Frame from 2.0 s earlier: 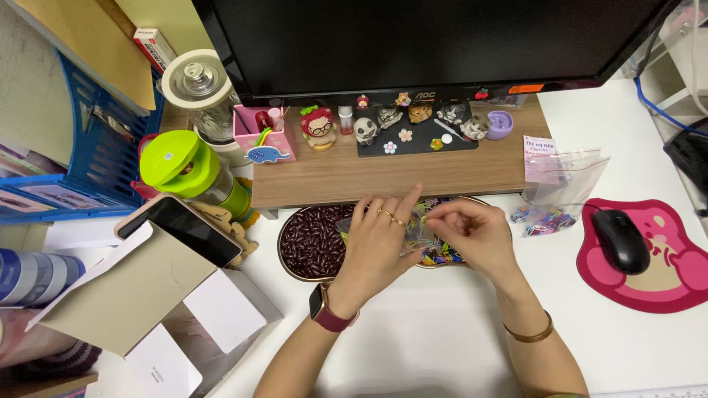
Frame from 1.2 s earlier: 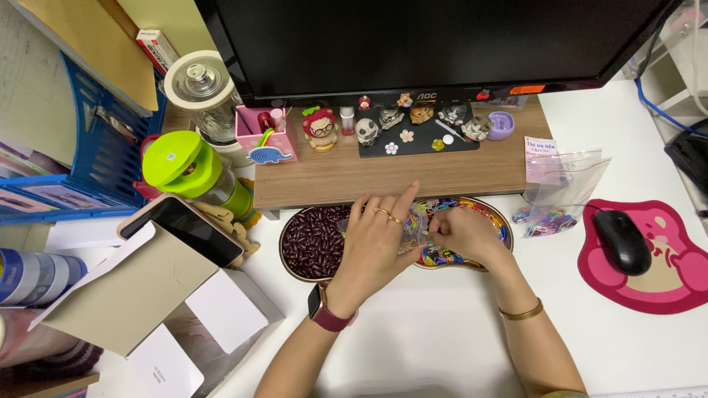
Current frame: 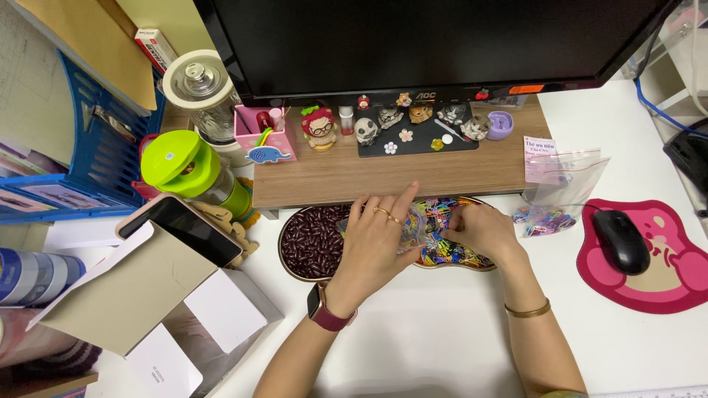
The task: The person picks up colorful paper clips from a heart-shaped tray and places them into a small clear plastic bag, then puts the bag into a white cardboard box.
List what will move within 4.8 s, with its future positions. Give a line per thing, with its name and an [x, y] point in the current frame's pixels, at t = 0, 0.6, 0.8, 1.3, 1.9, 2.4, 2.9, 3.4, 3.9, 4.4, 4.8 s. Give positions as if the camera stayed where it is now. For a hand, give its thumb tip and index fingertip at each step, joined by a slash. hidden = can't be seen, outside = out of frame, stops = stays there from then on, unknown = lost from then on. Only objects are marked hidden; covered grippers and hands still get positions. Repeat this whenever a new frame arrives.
right hand: [448, 236]/[453, 235] [450, 234]/[453, 236] [448, 236]/[452, 234] [453, 225]/[450, 223] [443, 220]/[442, 216] [446, 230]/[446, 229] [443, 205]/[445, 199] [446, 224]/[448, 222] [444, 219]/[443, 212] [453, 228]/[451, 219] [450, 224]/[451, 224]

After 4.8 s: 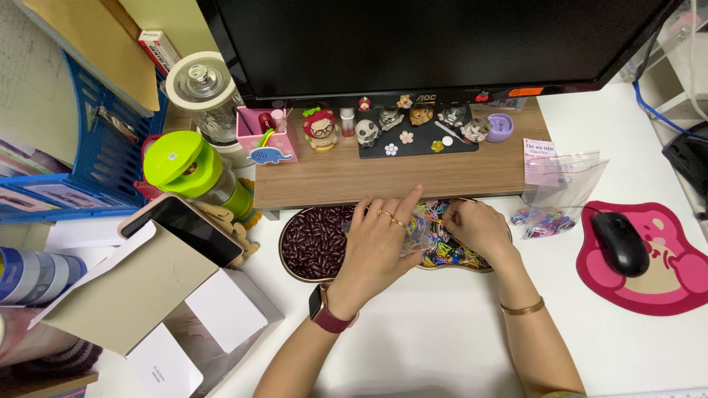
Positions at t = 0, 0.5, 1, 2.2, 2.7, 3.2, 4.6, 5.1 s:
small clear zip bag: [414, 232] [412, 234] [410, 229] [558, 195] [535, 213] stops
small clear zip bag: hidden hidden hidden hidden hidden hidden [153, 349] [156, 312]
left hand: [418, 252]/[420, 186] [419, 251]/[421, 185] [437, 253]/[407, 171] [362, 286]/[356, 257] [120, 347]/[128, 324] [182, 311]/[180, 281] [150, 339]/[130, 350] [192, 355]/[153, 380]
right hand: [450, 224]/[451, 224] [428, 230]/[422, 220] [423, 245]/[416, 242] [592, 185]/[592, 177] unknown

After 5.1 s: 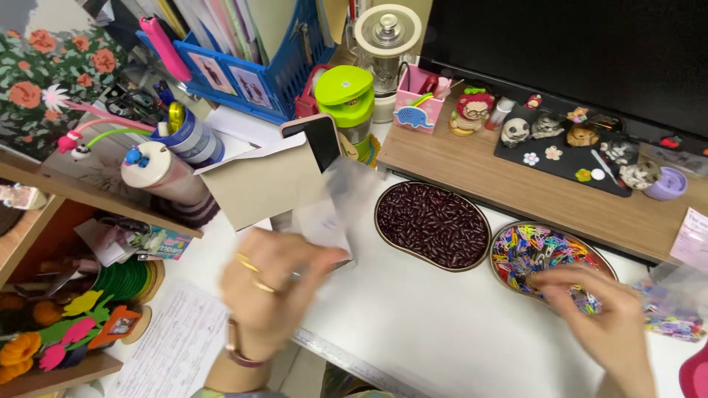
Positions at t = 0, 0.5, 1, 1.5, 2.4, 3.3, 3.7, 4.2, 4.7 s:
small clear zip bag: [337, 205] [488, 237] [513, 249] [521, 235] [512, 239] [508, 237] [508, 233] [514, 240] [516, 239]
left hand: [347, 254]/[318, 256] [484, 315]/[528, 230] [519, 284]/[557, 193] [526, 265]/[545, 184] [512, 264]/[537, 208] [501, 279]/[540, 206] [501, 267]/[528, 198] [512, 275]/[534, 213] [519, 276]/[536, 207]
right hand: [542, 293]/[540, 281] [498, 267]/[496, 268] [522, 238]/[513, 245] [532, 243]/[523, 239] [529, 239]/[531, 224] [512, 260]/[501, 258] [566, 282]/[568, 278] [555, 271]/[556, 269] [559, 270]/[559, 264]

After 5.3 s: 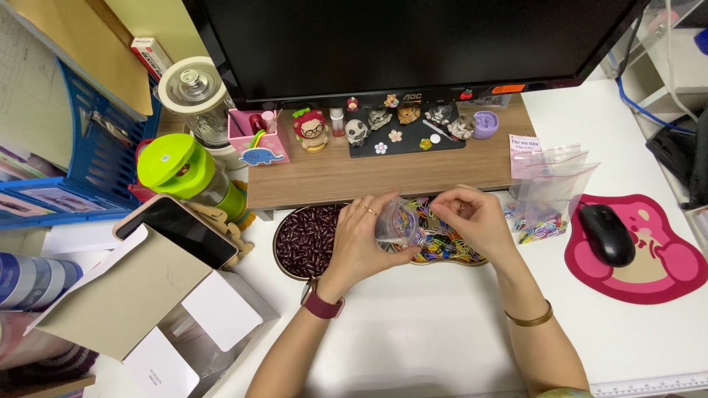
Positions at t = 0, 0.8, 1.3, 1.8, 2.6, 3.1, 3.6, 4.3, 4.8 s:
right hand: [434, 211]/[433, 206] [427, 239]/[428, 237] [427, 213]/[423, 212] [433, 233]/[435, 235] [413, 220]/[410, 214] [434, 240]/[434, 234] [436, 213]/[435, 209] [447, 242]/[449, 243] [419, 220]/[414, 212]

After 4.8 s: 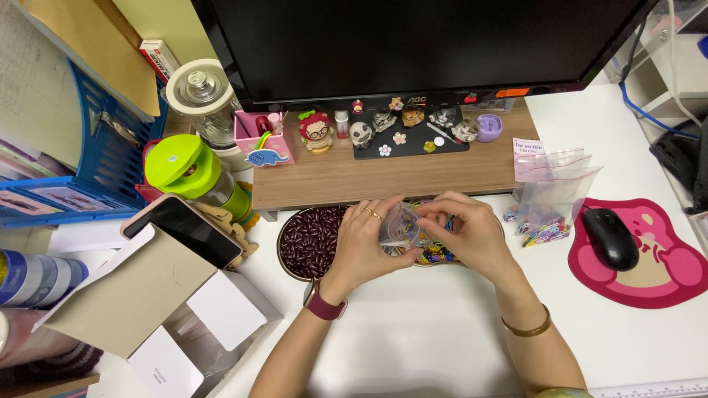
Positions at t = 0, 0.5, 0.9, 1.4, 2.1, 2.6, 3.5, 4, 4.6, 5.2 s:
right hand: [422, 223]/[417, 214] [443, 234]/[445, 237] [440, 239]/[443, 240] [435, 219]/[434, 216] [435, 236]/[437, 235] [425, 227]/[422, 217] [446, 226]/[446, 222] [455, 229]/[454, 225] [452, 234]/[453, 236] [448, 224]/[451, 223]

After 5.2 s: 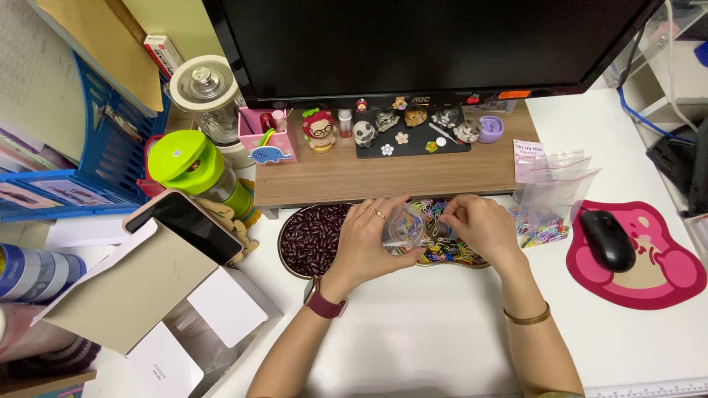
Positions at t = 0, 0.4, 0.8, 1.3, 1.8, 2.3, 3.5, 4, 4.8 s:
right hand: [449, 223]/[452, 222] [450, 228]/[452, 226] [436, 222]/[435, 218] [425, 222]/[421, 214] [443, 236]/[444, 235] [432, 212]/[431, 207] [432, 220]/[431, 215] [466, 247]/[490, 236] [447, 215]/[444, 213]

